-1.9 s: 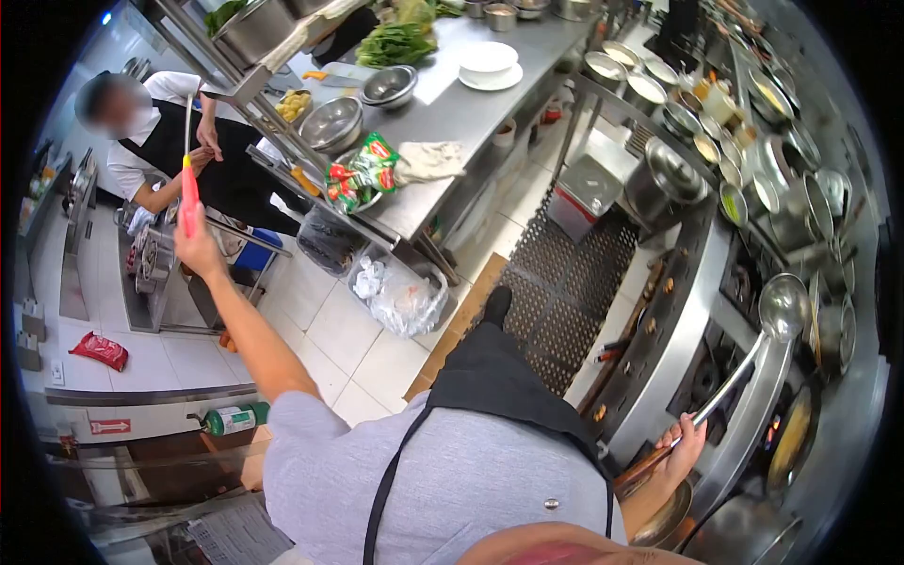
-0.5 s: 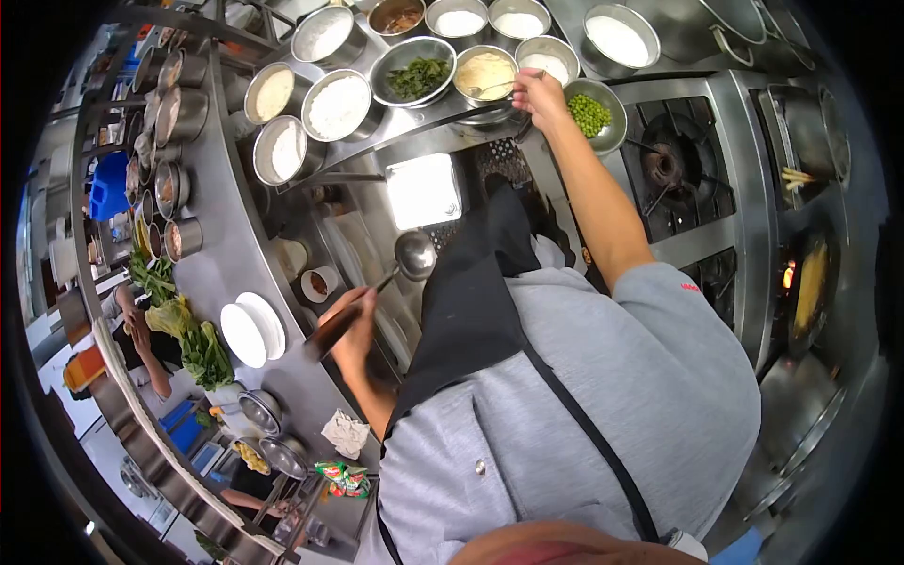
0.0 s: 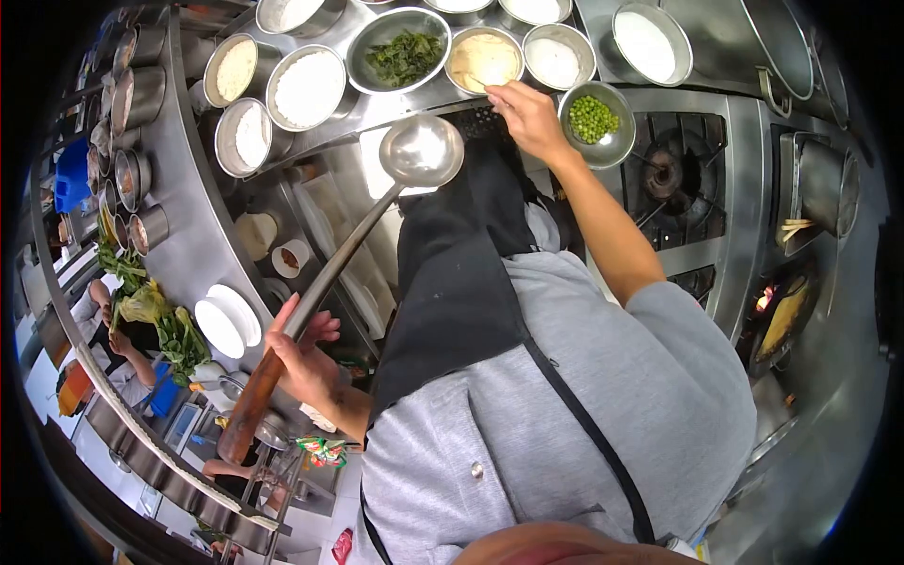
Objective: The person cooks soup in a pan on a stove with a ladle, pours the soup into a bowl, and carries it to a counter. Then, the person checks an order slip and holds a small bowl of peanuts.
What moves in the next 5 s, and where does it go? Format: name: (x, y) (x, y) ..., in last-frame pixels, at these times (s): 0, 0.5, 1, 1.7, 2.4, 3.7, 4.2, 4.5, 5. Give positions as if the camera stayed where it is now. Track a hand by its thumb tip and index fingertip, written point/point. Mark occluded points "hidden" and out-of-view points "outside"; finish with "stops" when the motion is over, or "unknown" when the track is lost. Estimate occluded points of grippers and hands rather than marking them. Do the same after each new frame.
long steel ladle with wooden handle: (339, 260) (354, 247) (352, 253) (358, 229) (350, 243) (323, 200) (319, 100) (294, 156) (284, 158)
small metal spoon: (492, 89) (532, 76) (499, 81) (550, 63) (496, 73) outside outside outside outside
left hand: (270, 332)/(292, 298) (282, 340)/(295, 294) (290, 344)/(296, 301) (283, 323)/(296, 279) (285, 338)/(292, 296) (245, 313)/(257, 261) (245, 151)/(268, 124) (196, 275)/(218, 226) (207, 251)/(228, 212)
right hand: (493, 101)/(489, 92) (572, 76)/(556, 75) (515, 84)/(506, 80) (595, 68)/(580, 63) (510, 73)/(500, 71) outside outside outside outside

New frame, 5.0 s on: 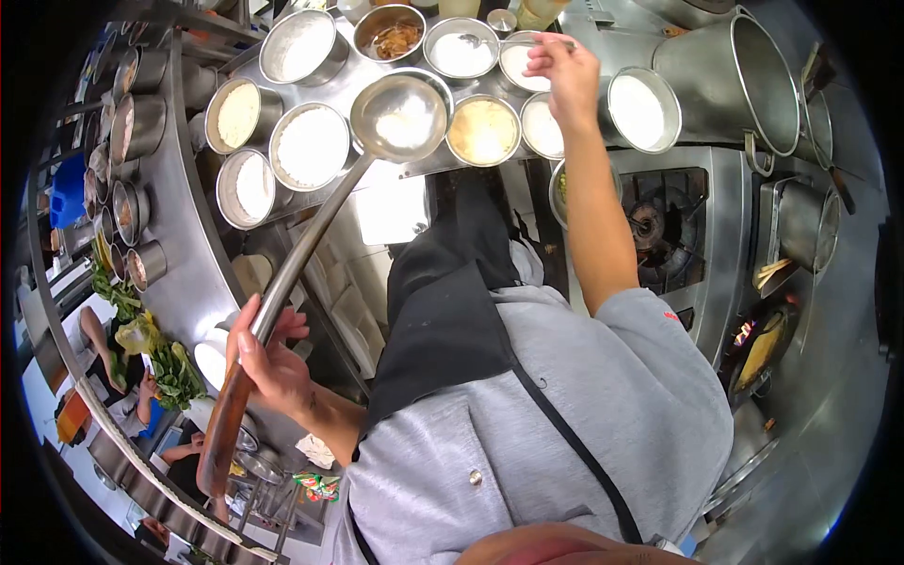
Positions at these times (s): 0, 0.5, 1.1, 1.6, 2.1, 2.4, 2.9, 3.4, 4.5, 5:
long steel ladle with wooden handle: (304, 247) (327, 189) (374, 174) (348, 173) (335, 133) (332, 139) (333, 134) (339, 171) (589, 518) (599, 522)
small metal spoon: (520, 42) (540, 70) (594, 85) (548, 78) (548, 78) (548, 78) (548, 78) (548, 78) hidden hidden
squeeze bottle of brown sauce: (540, 11) (540, 11) (540, 11) outside outside outside outside outside stops
left hand: (238, 338)/(250, 295) (245, 259)/(266, 226) (319, 196)/(334, 169) (266, 226)/(291, 198) (266, 156)/(293, 143) (268, 154)/(295, 144) (254, 166)/(284, 147) (221, 275)/(257, 216) (520, 397)/(525, 373) (528, 400)/(522, 383)
right hand: (550, 37)/(536, 38) (556, 75)/(551, 73) (633, 108)/(621, 96) (523, 3)/outside (516, 3)/outside outside (541, 5)/outside (556, 31)/(591, 5) (586, 496)/(585, 494) (594, 505)/(594, 502)

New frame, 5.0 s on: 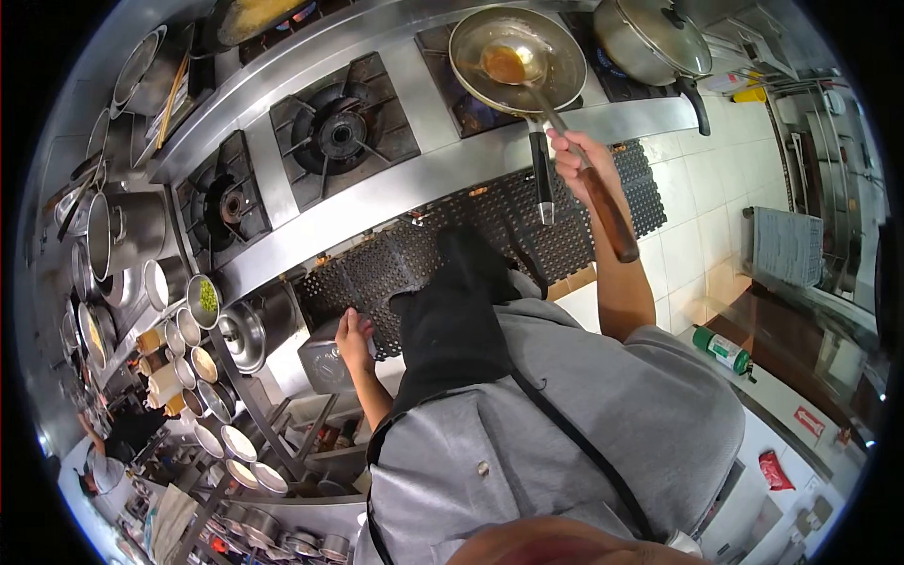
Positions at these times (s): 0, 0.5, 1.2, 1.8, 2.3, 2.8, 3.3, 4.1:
long steel ladle with wooden handle: (559, 124) (583, 132) (577, 138) (414, 151) (371, 133) (382, 146) stops
white cleaning cloth: (485, 495) (485, 495) (485, 495) (485, 495) (485, 495) (485, 495) (485, 495) (456, 525)
left hand: (349, 312)/(351, 309) (353, 315)/(356, 314) (353, 362)/(357, 364) (364, 380)/(372, 382) (400, 397)/(408, 395) (465, 370)/(478, 371) (443, 489)/(445, 495) (427, 530)/(443, 536)
right hand: (568, 128)/(556, 131) (570, 149)/(575, 155) (565, 155)/(565, 154) (405, 166)/(409, 165) (372, 162)/(389, 151) (336, 308)/(328, 309) (379, 317)/(370, 317) (360, 406)/(357, 404)

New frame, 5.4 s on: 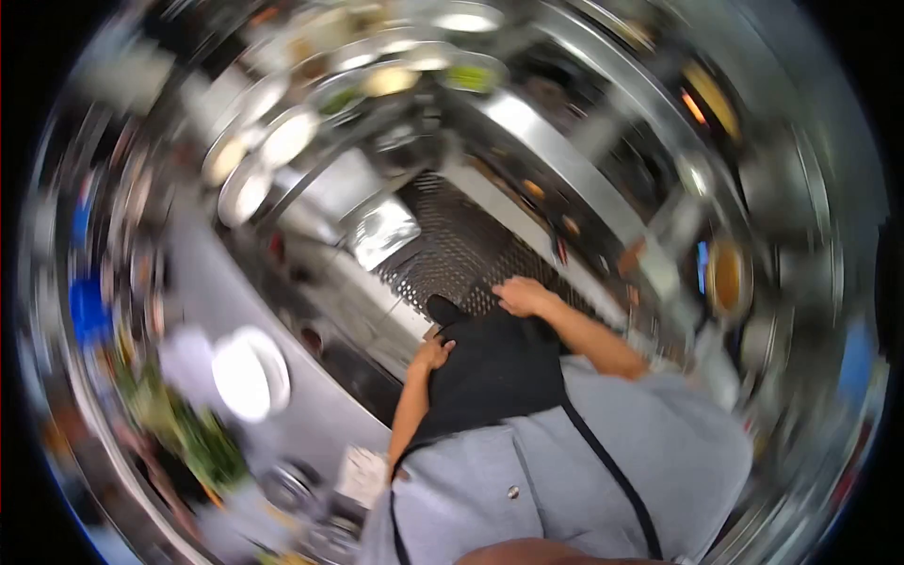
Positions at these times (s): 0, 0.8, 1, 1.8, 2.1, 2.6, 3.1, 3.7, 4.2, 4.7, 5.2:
long steel ladle with wooden handle: (664, 219) (664, 219) (670, 224) (667, 296) (657, 284) (650, 254) (636, 216) (612, 188) (624, 205) (698, 264) (729, 349)
left hand: (453, 342)/(442, 336) (615, 267)/(605, 273) (641, 261)/(634, 267) (646, 370)/(640, 374) (588, 360)/(579, 361) (503, 364)/(505, 361) (394, 313)/(409, 319) (361, 284)/(381, 295) (383, 268)/(399, 281) (445, 302)/(438, 315) (509, 317)/(497, 318)
right hand: (502, 305)/(499, 293) (626, 381)/(626, 376) (628, 382)/(628, 376) (661, 323)/(663, 320) (651, 315)/(653, 319) (639, 290)/(640, 290) (618, 230)/(622, 245) (592, 196)/(600, 210) (602, 221)/(605, 237) (695, 284)/(697, 281) (724, 359)/(722, 355)

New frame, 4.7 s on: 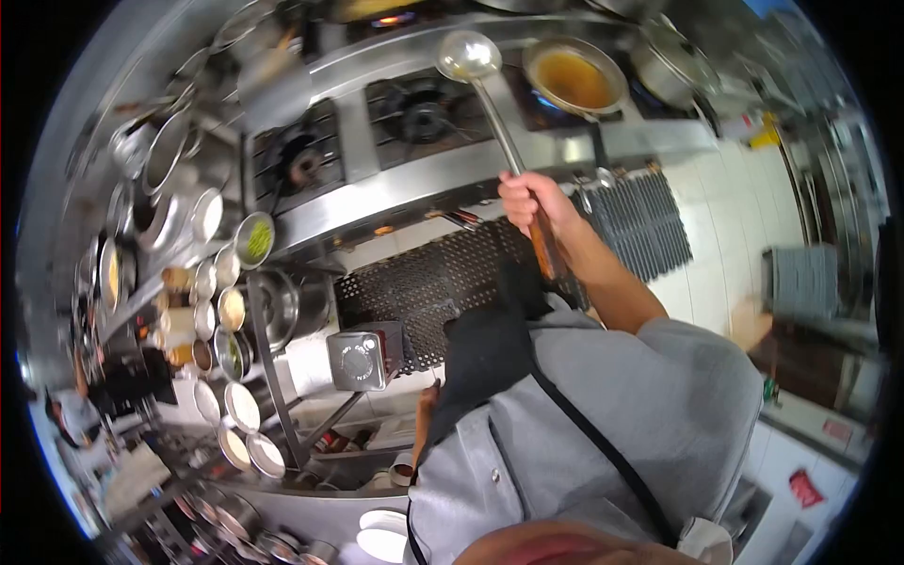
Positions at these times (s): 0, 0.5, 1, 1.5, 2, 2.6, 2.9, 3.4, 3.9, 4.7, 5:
long steel ladle with wooden handle: (506, 144) (642, 133) (645, 129) (651, 133) (649, 142) stops
left hand: (431, 368)/(440, 376) (477, 323)/(473, 331) (510, 332)/(509, 337) (509, 317)/(508, 321) (511, 326)/(513, 332) (507, 335)/(511, 339) (511, 328)/(514, 332) stops
right hand: (511, 181)/(508, 178) (640, 156)/(637, 153) (649, 159)/(647, 158) (653, 165)/(652, 163) (651, 171)/(648, 165) (650, 168)/(650, 166) (652, 170)/(652, 167) (650, 173)/(648, 168) stops

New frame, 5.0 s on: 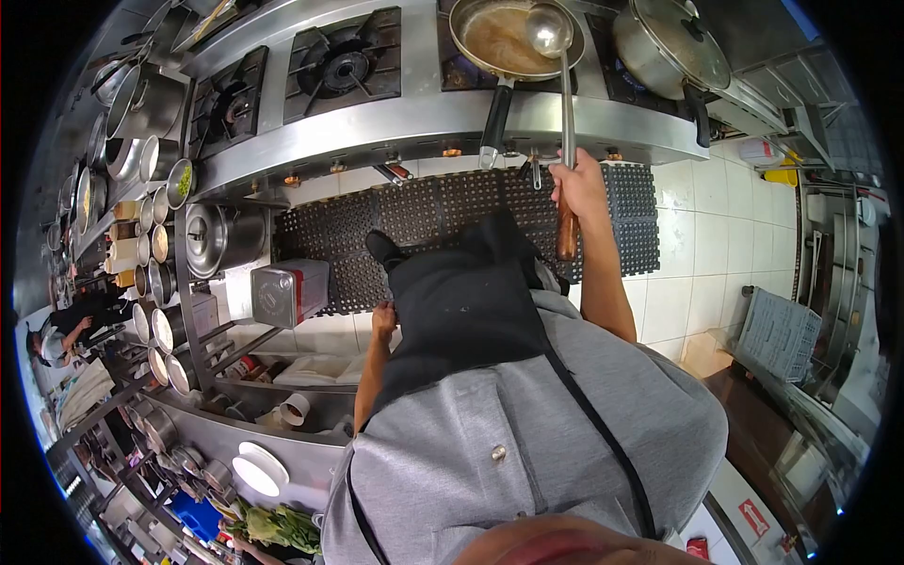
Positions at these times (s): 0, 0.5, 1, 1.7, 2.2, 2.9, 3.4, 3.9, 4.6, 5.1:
long steel ladle with wooden handle: (568, 120) (569, 120) (569, 131) (553, 109) (532, 108) (541, 111) (539, 117) (553, 107) (547, 104) (556, 118)
right hand: (554, 165)/(558, 165) (555, 163)/(559, 163) (553, 160)/(555, 149) (544, 143)/(548, 139) (528, 145)/(534, 146) (534, 147)/(538, 148) (533, 149)/(541, 157) (546, 145)/(551, 142) (543, 143)/(547, 146) (540, 145)/(545, 136)

